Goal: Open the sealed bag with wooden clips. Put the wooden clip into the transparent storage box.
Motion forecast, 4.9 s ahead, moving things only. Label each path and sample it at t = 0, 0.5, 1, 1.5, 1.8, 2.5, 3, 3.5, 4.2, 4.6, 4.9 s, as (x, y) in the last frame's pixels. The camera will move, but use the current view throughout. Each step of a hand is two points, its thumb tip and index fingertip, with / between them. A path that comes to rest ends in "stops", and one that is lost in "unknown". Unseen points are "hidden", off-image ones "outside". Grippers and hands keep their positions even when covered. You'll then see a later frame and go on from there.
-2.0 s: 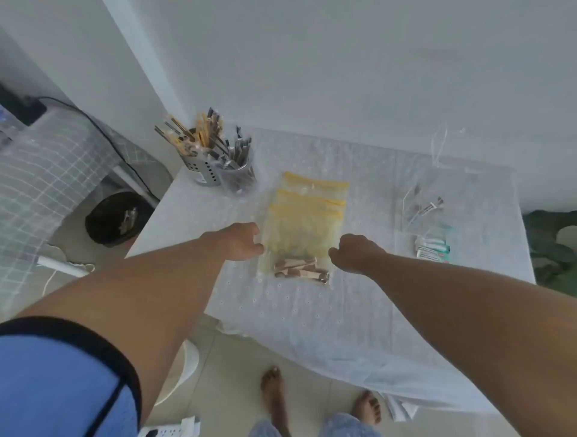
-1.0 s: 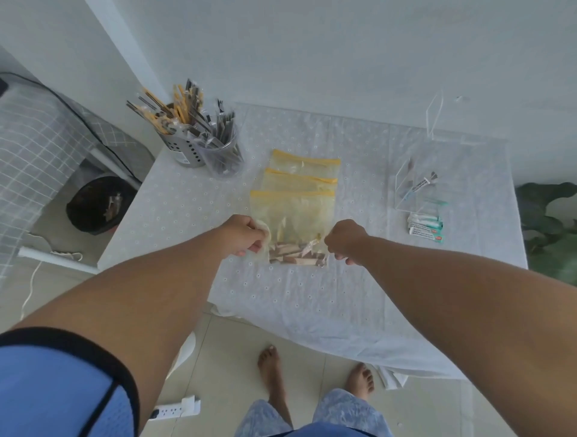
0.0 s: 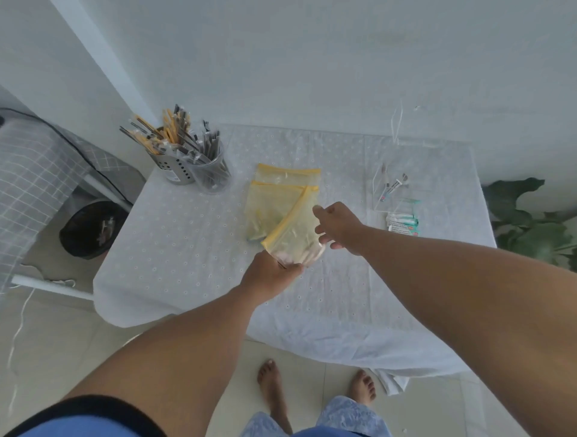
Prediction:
yellow zip bag: (296, 232) (321, 234) (343, 246) (349, 256) (355, 251) (343, 252) (345, 245) (342, 266) (343, 248) stops
left hand: (301, 267)/(281, 278) (335, 283)/(314, 281) (351, 245)/(328, 208) (356, 247)/(344, 234) (353, 235)/(342, 226) (321, 252)/(322, 251) (314, 268)/(311, 263) (325, 274)/(319, 272) (318, 259)/(314, 260) (317, 263)/(314, 264) (315, 269)/(313, 269)
right hand: (316, 208)/(320, 224) (320, 232)/(329, 237) (340, 227)/(344, 230) (346, 234)/(355, 236) (360, 223)/(370, 226) (356, 238)/(365, 241) (373, 221)/(381, 224) (329, 241)/(334, 251) (341, 240)/(346, 242) (337, 249)/(345, 250) (340, 254)/(339, 249)

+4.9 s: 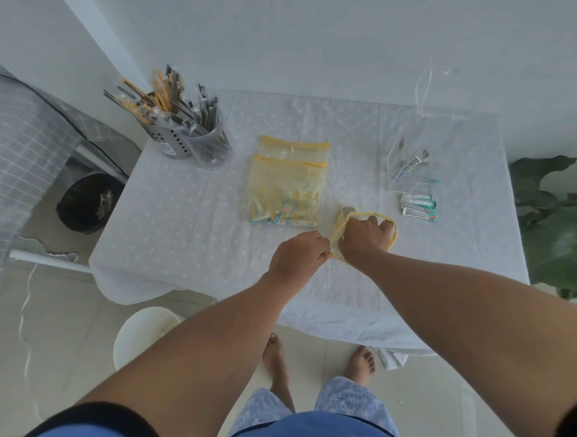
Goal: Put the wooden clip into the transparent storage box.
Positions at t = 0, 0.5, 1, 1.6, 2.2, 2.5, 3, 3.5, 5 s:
yellow zip bag: (353, 233) (346, 239) (347, 245) (369, 237) (361, 240) (358, 241) (352, 242) (349, 243) (355, 238)
bunch of wooden clips: hidden hidden (348, 235) (413, 206) (499, 141) (486, 130) (465, 122) (463, 125) (438, 151)
left hand: (323, 255)/(321, 255) (319, 253)/(315, 257) (324, 252)/(318, 254) (336, 249)/(330, 252) (331, 255)/(322, 256) (327, 255)/(320, 255) (324, 256)/(317, 256) (323, 258)/(314, 257) (327, 255)/(320, 253)
right hand: (350, 238)/(349, 233) (344, 245)/(349, 251) (348, 247)/(347, 228) (405, 217)/(422, 213) (483, 142)/(501, 150) (477, 124)/(490, 129) (454, 122)/(470, 131) (455, 131)/(472, 134) (470, 145)/(464, 147)

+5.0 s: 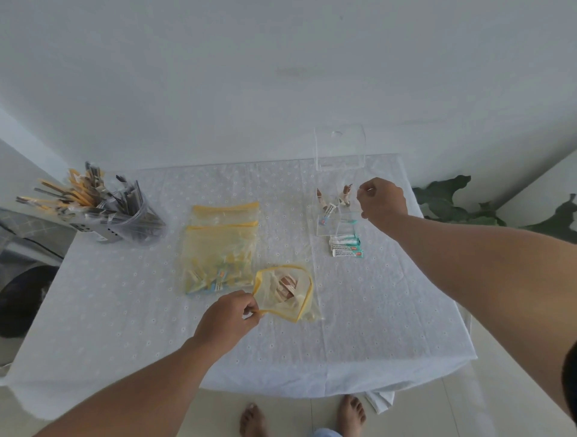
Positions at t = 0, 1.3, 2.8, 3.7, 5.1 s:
yellow zip bag: (285, 292) (278, 298) (287, 305) (284, 304) (275, 304)
bunch of wooden clips: hidden hidden (373, 175) (353, 181) (348, 200)
left hand: (262, 316)/(253, 316) (270, 312)/(269, 310) (258, 331)/(250, 333) (252, 324)/(246, 323) (260, 330)/(253, 332)
right hand: (363, 190)/(360, 192) (288, 287)/(288, 281) (368, 179)/(374, 180) (352, 181)/(357, 181) (290, 301)/(283, 294)

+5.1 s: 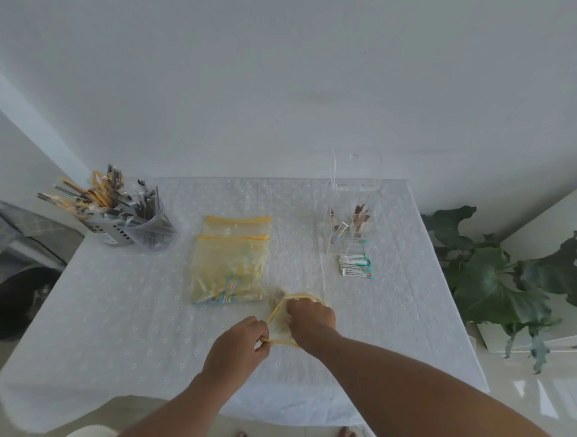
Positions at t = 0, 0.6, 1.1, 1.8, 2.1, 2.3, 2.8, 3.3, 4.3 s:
yellow zip bag: (285, 318) (289, 325) (292, 326) (289, 326) (283, 327) (286, 332) (293, 324) (281, 331) (285, 321)
bunch of wooden clips: hidden hidden hidden hidden (289, 331) (300, 324) (317, 288) (309, 302) (293, 329)
left hand: (269, 345)/(262, 346) (272, 348)/(265, 348) (268, 346)/(262, 347) (273, 342)/(268, 344) (262, 347)/(257, 348) (258, 346)/(253, 349) (262, 340)/(255, 342) (265, 346)/(260, 349) (258, 341)/(251, 347)
right hand: (299, 318)/(292, 309) (301, 328)/(295, 315) (300, 328)/(290, 322) (306, 329)/(295, 325) (296, 329)/(291, 325) (304, 315)/(306, 313) (313, 279)/(320, 281) (296, 324)/(294, 321) (310, 330)/(298, 319)

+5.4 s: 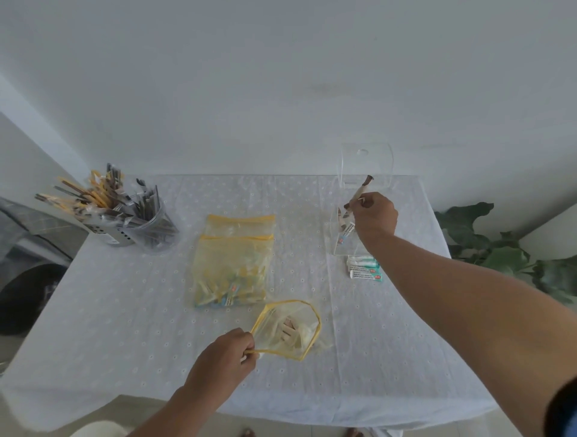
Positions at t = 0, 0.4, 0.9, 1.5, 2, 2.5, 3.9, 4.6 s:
yellow zip bag: (288, 329) (290, 324) (284, 321) (277, 336) (284, 334) (293, 339) (286, 331) (283, 333)
wooden clip: hidden hidden hidden hidden hidden (302, 350) (358, 214) hidden
left hand: (256, 354)/(246, 359) (258, 346)/(248, 351) (268, 340)/(261, 344) (259, 347)/(253, 352) (265, 344)/(260, 348) (262, 350)/(257, 353) (249, 349)/(239, 355) (259, 356)/(251, 360)
right hand: (355, 199)/(356, 200) (345, 208)/(356, 217) (290, 319)/(286, 323) (289, 332)/(290, 327) (298, 336)/(298, 336) (311, 351)/(305, 348) (353, 202)/(355, 207) (299, 334)/(291, 332)

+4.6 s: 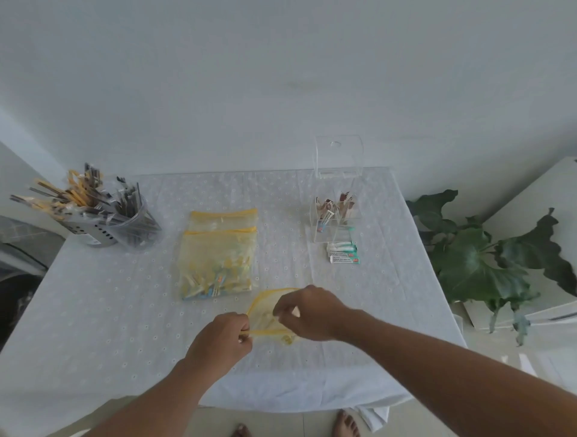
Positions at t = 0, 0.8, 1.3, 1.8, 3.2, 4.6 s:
yellow zip bag: (269, 314) (274, 322) (277, 323) (275, 320) (292, 321) (302, 309)
left hand: (247, 338)/(240, 341) (259, 338)/(252, 341) (254, 335)/(249, 338) (257, 344)/(252, 347) (257, 343)/(250, 343) (289, 309)/(285, 298)
right hand: (284, 312)/(276, 312) (282, 317)/(275, 313) (287, 337)/(286, 304) (293, 315)/(288, 308) (340, 178)/(343, 181) (308, 321)/(324, 319)

